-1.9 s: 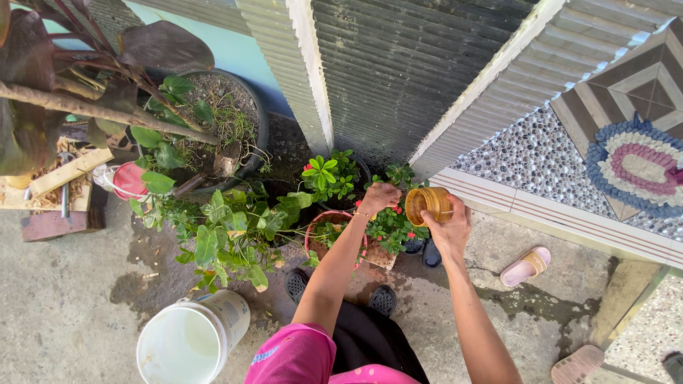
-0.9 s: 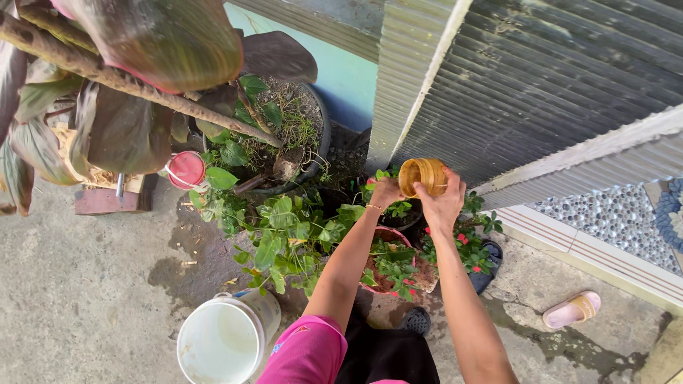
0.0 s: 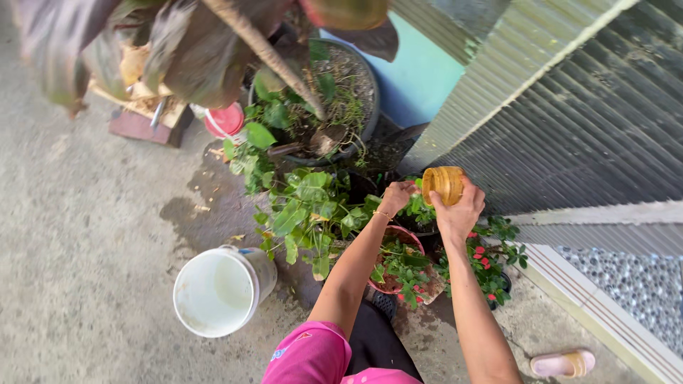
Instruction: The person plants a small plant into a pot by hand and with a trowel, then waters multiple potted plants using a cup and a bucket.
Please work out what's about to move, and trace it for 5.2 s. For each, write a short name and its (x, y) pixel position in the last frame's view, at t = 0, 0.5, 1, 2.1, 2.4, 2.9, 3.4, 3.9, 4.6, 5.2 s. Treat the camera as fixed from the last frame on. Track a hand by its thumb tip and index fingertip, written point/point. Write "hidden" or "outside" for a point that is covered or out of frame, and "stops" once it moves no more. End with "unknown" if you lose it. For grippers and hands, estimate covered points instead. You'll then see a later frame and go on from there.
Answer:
yellow-brown cup: (443, 186) (350, 197) (334, 190) (231, 286) (243, 282) (251, 291) (227, 288) (271, 254) (301, 205) (342, 138)
left hand: (415, 186)/(417, 189) (316, 212)/(290, 213) (349, 190)/(344, 186) (222, 307)/(223, 308) (230, 316)/(230, 321) (222, 316)/(222, 321) (213, 314)/(211, 319) (233, 254)/(242, 260) (302, 183)/(309, 181) (304, 139)/(311, 143)
right hand: (433, 194)/(463, 179) (345, 216)/(360, 184) (336, 218)/(333, 192) (239, 295)/(229, 276) (246, 281)/(238, 275) (249, 286)/(252, 277) (235, 283)/(232, 273) (279, 259)/(286, 241) (307, 204)/(323, 189) (347, 133)/(363, 136)

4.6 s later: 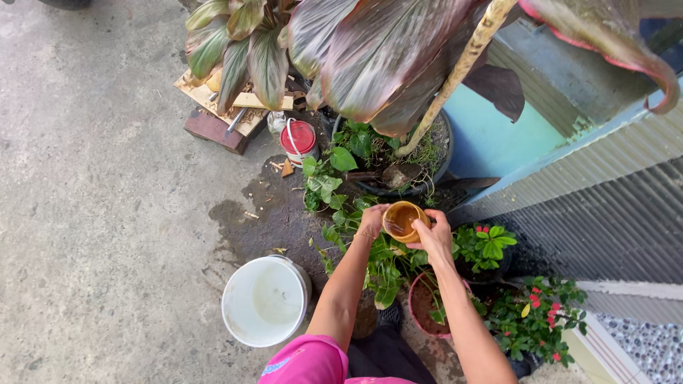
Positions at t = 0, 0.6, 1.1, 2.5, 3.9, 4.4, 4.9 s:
yellow-brown cup: (404, 222) (442, 169) (389, 212) (282, 240) (308, 240) (317, 253) (330, 254)
rusty garden trowel: (388, 175) (388, 175) (388, 175) (383, 171) (405, 209) (425, 204) (427, 195)
left hand: (390, 202)/(396, 201) (398, 163)/(398, 167) (373, 207)/(378, 213) (275, 249)/(279, 245) (298, 248)/(302, 246) (308, 256)/(311, 254) (321, 263)/(325, 261)
right hand: (415, 222)/(426, 211) (450, 166)/(461, 171) (400, 214)/(403, 210) (360, 178)/(370, 175) (406, 230)/(406, 232) (423, 219)/(421, 222) (423, 219)/(434, 213)

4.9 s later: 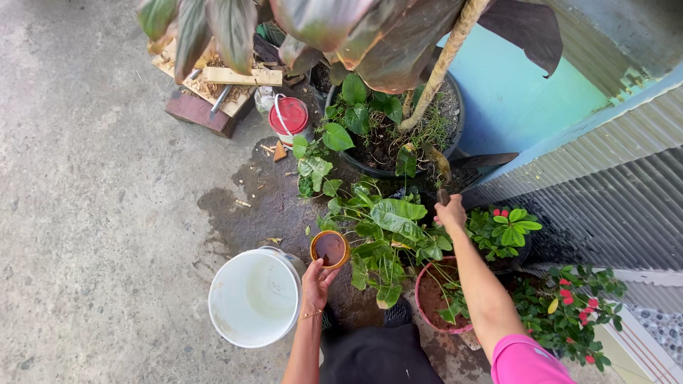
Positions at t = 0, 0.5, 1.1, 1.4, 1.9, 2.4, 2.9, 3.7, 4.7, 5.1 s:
yellow-brown cup: (330, 250) (329, 242) (329, 242) (330, 241) (324, 242) (312, 247) (272, 257) (287, 282) (310, 360) (290, 363)
rusty garden trowel: (440, 176) (421, 180) (430, 197) (445, 170) (405, 160) (417, 170) (428, 169) (482, 364) outside outside
left hand: (319, 261)/(324, 258) (320, 253)/(325, 249) (320, 252)/(326, 248) (320, 252)/(326, 249) (314, 252)/(320, 249) (303, 261)/(308, 259) (263, 270)/(267, 267) (273, 289)/(279, 287) (295, 370)/(303, 362) (275, 373)/(282, 370)
right hand: (436, 204)/(448, 197) (430, 210)/(438, 192) (438, 229)/(445, 209) (443, 200)/(457, 182) (402, 190)/(409, 176) (424, 200)/(432, 182) (427, 185)/(427, 185) outside outside outside

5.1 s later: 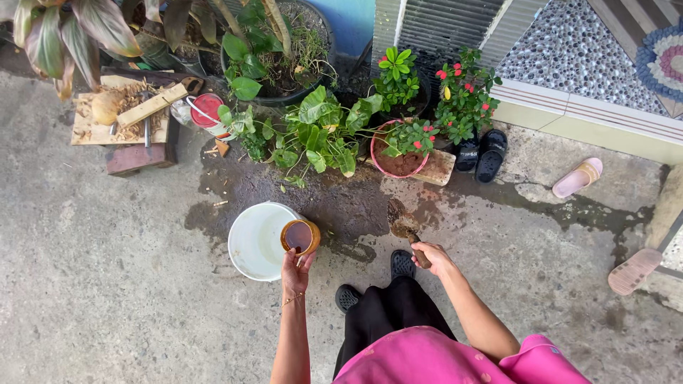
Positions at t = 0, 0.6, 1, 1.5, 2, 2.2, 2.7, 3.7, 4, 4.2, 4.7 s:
yellow-brown cup: (300, 237) (290, 251) (307, 243) (313, 236) (281, 224) (260, 216) (221, 204) (228, 203) (217, 200) (208, 201) (203, 188)
rusty garden trowel: (408, 228) (387, 237) (377, 223) (368, 208) (352, 192) stops
small leafy plant in a pot: (256, 144) (256, 144) (256, 144) (256, 144) (256, 144) (256, 144) (256, 144) (270, 150) (254, 155) (244, 152) (263, 82)
left hand: (292, 248)/(297, 246) (282, 264)/(287, 259) (302, 255)/(305, 251) (307, 247)/(310, 242) (277, 236)/(281, 233) (256, 229)/(260, 225) (221, 216)/(225, 212) (226, 214)/(229, 215) (215, 212)/(219, 209) (206, 213)/(210, 209) (200, 203)/(204, 201)
right hand: (411, 244)/(410, 247) (386, 251)/(388, 253) (380, 242)/(384, 240) (375, 222)/(379, 216) (338, 203)/(338, 202) (304, 187)/(303, 187) (268, 153)/(269, 152) (283, 158)/(282, 155) (275, 163)/(274, 162) (267, 157)/(265, 157) (288, 112)/(285, 110)

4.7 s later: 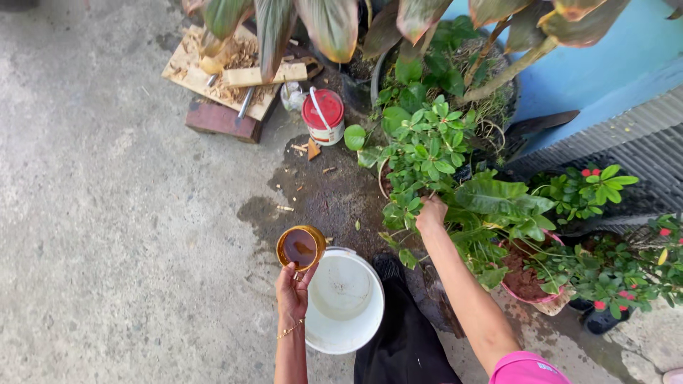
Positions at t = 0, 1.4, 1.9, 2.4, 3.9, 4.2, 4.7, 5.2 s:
yellow-brown cup: (301, 247) (336, 215) (336, 216) (340, 215) (409, 251) (477, 306) (591, 339) (660, 330)
small leafy plant in a pot: (422, 157) (433, 120) (431, 121) (432, 124) (425, 142) stops
left hand: (292, 266)/(296, 263) (327, 228)/(331, 226) (327, 229)/(331, 226) (331, 227)/(336, 220) (395, 261)/(398, 256) (462, 309)/(460, 305) (587, 343)/(570, 334) (661, 336)/(628, 328)
right hand: (424, 194)/(422, 191) (426, 145)/(429, 144) (418, 143)/(421, 145) (416, 141)/(421, 141) (452, 251)/(447, 244) (505, 294)/(496, 287) (591, 310)/(584, 305) (657, 308)/(647, 304)

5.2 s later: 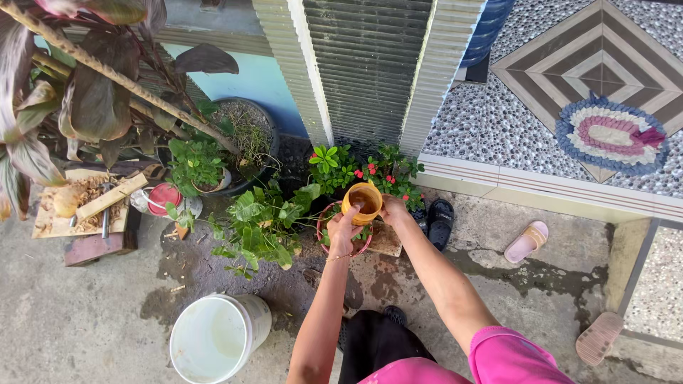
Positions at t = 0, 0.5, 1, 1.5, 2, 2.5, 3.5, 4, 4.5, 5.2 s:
yellow-brown cup: (362, 203) (363, 192) (373, 181) (375, 173) (379, 170) (382, 170) (380, 172) (378, 165) (354, 169) (321, 197)
left hand: (356, 207)/(352, 212) (357, 191)/(352, 195) (371, 185)/(359, 185) (377, 177)/(356, 177) (380, 172)/(361, 173) (384, 174)/(360, 173) (382, 174)/(367, 175) (377, 167)/(366, 172) (351, 172)/(341, 173) (319, 203)/(302, 197)
right hand: (379, 189)/(373, 190) (380, 183)/(374, 184) (382, 176)/(380, 176) (381, 180)/(381, 181) (384, 172)/(388, 170) (384, 177)/(386, 168) (385, 188)/(388, 186) (386, 180)/(387, 172) (373, 165)/(368, 168) (337, 188)/(331, 191)

